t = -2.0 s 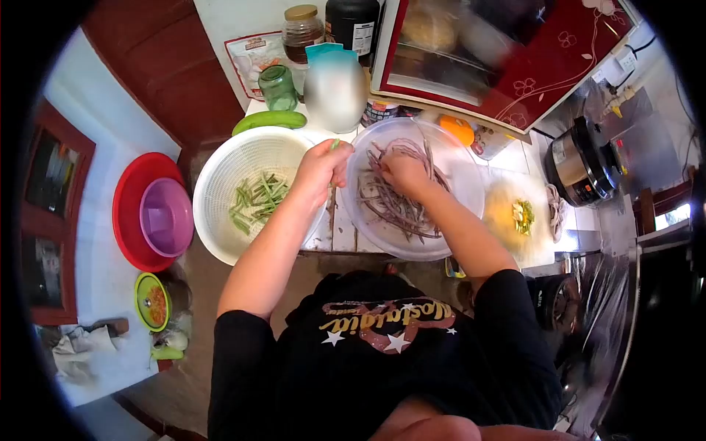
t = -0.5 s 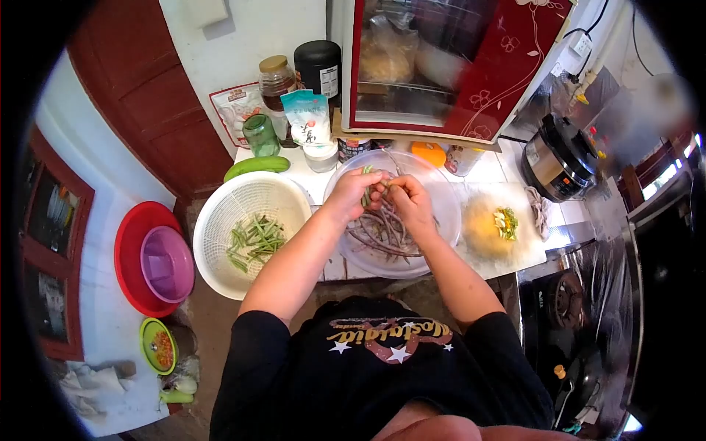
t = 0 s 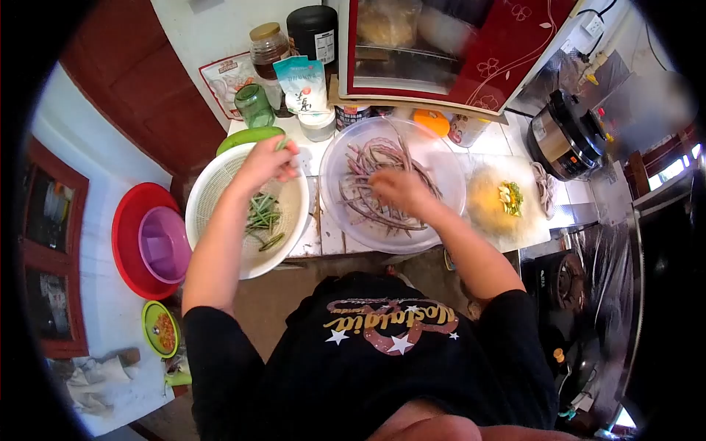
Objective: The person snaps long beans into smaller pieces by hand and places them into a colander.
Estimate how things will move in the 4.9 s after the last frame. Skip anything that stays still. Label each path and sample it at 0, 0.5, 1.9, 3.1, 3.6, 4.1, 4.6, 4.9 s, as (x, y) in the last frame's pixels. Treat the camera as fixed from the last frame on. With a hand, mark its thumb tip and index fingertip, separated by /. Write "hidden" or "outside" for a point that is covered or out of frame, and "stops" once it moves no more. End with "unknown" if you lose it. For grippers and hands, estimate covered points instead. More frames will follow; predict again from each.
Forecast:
green long bean pieces: (281, 144) (261, 220) hidden hidden hidden hidden hidden hidden
purple long bean: hidden hidden (420, 163) (438, 155) (439, 147) (419, 151) (394, 152) (350, 167)
left hand: (291, 153)/(296, 151) (275, 194)/(272, 176) (395, 179)/(395, 185) (416, 167)/(416, 169) (427, 155)/(430, 157) (390, 151)/(392, 155) (394, 152)/(397, 159) (356, 152)/(362, 158)
right hand: (378, 184)/(375, 181) (384, 171)/(389, 168) (451, 144)/(455, 148) (471, 143)/(463, 144) (449, 134)/(442, 137) (448, 137)/(436, 137) (407, 145)/(404, 137) (392, 160)/(391, 159)

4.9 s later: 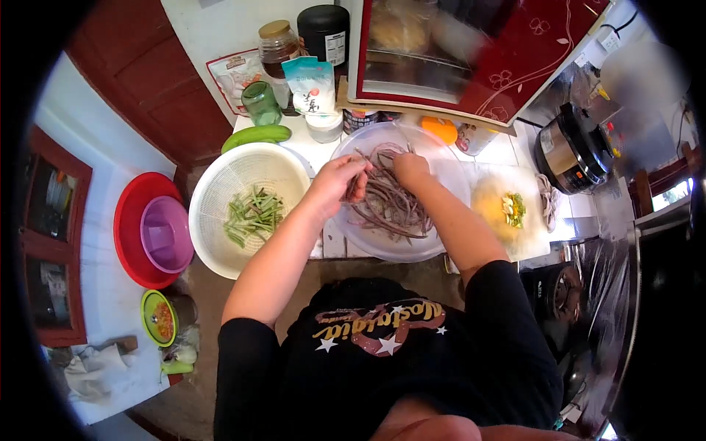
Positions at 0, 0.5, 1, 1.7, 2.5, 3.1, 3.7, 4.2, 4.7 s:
purple long bean: hidden (419, 155) (433, 159) (400, 140) (403, 148) (399, 153) hidden hidden hidden
purple long bean: hidden hidden hidden hidden hidden hidden (426, 157) (413, 144) (411, 144)
left hand: (362, 162)/(368, 168) (365, 154)/(368, 157) (428, 172)/(432, 177) (406, 155)/(409, 154) (380, 147)/(380, 156) (396, 153)/(396, 159) (393, 158)/(390, 160) (407, 161)/(408, 163) (403, 163)/(401, 164)
right hand: (397, 167)/(397, 165) (432, 120)/(432, 121) (462, 130)/(460, 130) (415, 185)/(416, 184) (431, 145)/(431, 141) (407, 166)/(411, 161) (426, 141)/(430, 149) (431, 179)/(421, 177) (421, 192)/(420, 186)

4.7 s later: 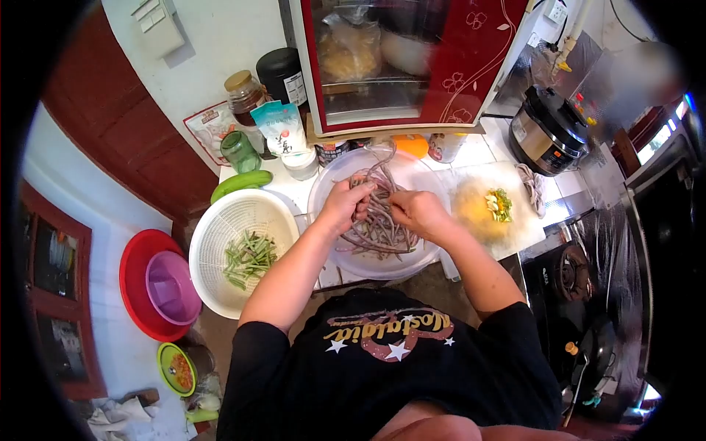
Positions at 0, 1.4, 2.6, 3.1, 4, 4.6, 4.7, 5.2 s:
purple long bean: (376, 165) (396, 173) (393, 185) (377, 181) hidden hidden hidden hidden
purple long bean: hidden hidden hidden hidden hidden (361, 174) (375, 182) (379, 183)
left hand: (372, 185)/(372, 186) (374, 197)/(377, 199) (387, 192)/(388, 198) (384, 184)/(384, 179) (269, 242)/(265, 234) (342, 192)/(340, 165) (360, 182)/(360, 154) (368, 184)/(368, 176)
right hand: (394, 209)/(393, 203) (406, 160)/(400, 160) (402, 178)/(403, 178) (391, 197)/(391, 190) (372, 196)/(373, 196) (381, 192)/(378, 183) (392, 194)/(388, 184) (393, 191)/(390, 183)

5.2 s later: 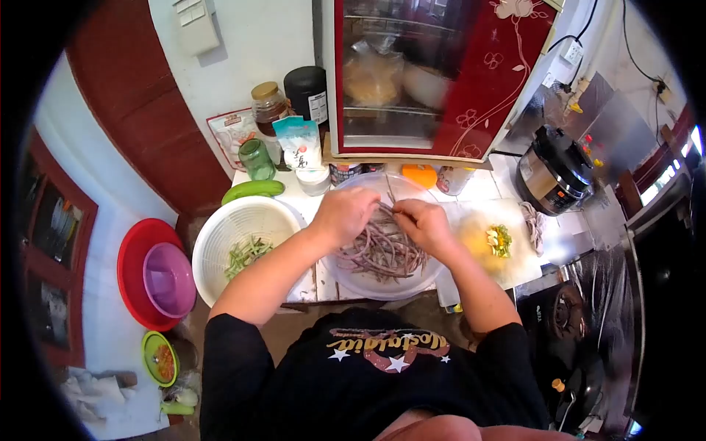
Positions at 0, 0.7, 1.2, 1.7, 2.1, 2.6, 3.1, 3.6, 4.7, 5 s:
purple long bean: (386, 207) (422, 205) (366, 179) (351, 172) (362, 173) (348, 184) (381, 194) (400, 203) (382, 210) (360, 225)
left hand: (376, 207)/(377, 199) (404, 221)/(409, 226) (385, 205)/(386, 206) (361, 201)/(370, 197) (370, 213)/(378, 212) (358, 215)/(366, 210) (359, 220)/(367, 223) (366, 200)/(370, 205) (376, 200)/(383, 204) (358, 211)/(365, 216)
right hand: (398, 216)/(397, 208) (442, 162)/(444, 168) (394, 233)/(391, 241) (378, 260)/(375, 255) (371, 197)/(361, 194) (390, 213)/(390, 214) (408, 168)/(401, 174) (426, 182)/(411, 194) (385, 207)/(390, 215) (382, 201)/(388, 207)

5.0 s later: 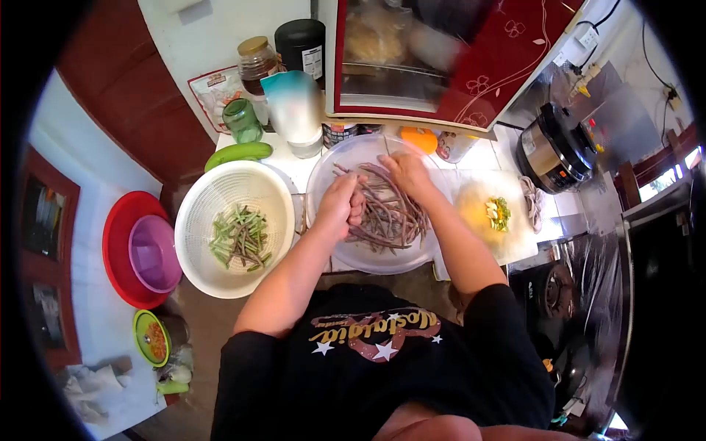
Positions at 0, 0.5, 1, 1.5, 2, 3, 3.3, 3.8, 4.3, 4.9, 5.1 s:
purple long bean: (397, 182) (424, 162) (434, 158) (437, 156) (414, 165) (388, 163) (402, 170) (374, 175) (333, 162) hidden hidden
left hand: (356, 177)/(364, 183) (374, 187)/(377, 189) (417, 219)/(406, 217) (387, 226)/(380, 226) (388, 186)/(392, 194) (364, 154)/(366, 160) (395, 178)/(398, 183) (372, 157)/(380, 163) (352, 159)/(352, 163) (370, 176)/(368, 174) (382, 180)/(384, 178)
right hand: (381, 167)/(388, 173) (428, 143)/(432, 143) (442, 136)/(447, 139) (444, 146)/(447, 148) (428, 155)/(429, 156) (414, 162)/(415, 161) (410, 156)/(408, 160) (388, 162)/(393, 167) (407, 180)/(409, 177) (416, 171)/(416, 168) (412, 170)/(410, 166)

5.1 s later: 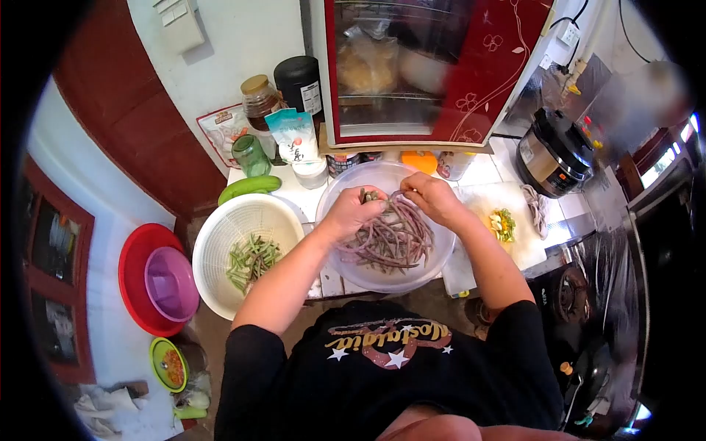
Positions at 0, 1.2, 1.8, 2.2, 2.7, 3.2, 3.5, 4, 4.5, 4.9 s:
purple long bean: (395, 194) (401, 182) (399, 194) (408, 198) (399, 195) (380, 183) (332, 180) (262, 265) hidden hidden
purple long bean: hidden hidden hidden hidden hidden hidden hidden (388, 201) (393, 185) (398, 189)
left hand: (381, 204)/(384, 202) (389, 206)/(392, 204) (361, 188)/(364, 190) (402, 205)/(401, 210) (391, 190)/(393, 195) (389, 194)/(386, 200) (336, 162)/(334, 163) (264, 253)/(259, 242) (369, 196)/(369, 184) (394, 201)/(396, 207)
right hand: (410, 192)/(408, 189) (429, 180)/(421, 183) (434, 179)/(426, 180) (420, 182)/(418, 183) (407, 196)/(408, 190) (396, 175)/(398, 176) (384, 192)/(389, 191) (400, 220)/(403, 218) (420, 164)/(419, 162) (431, 170)/(423, 168)

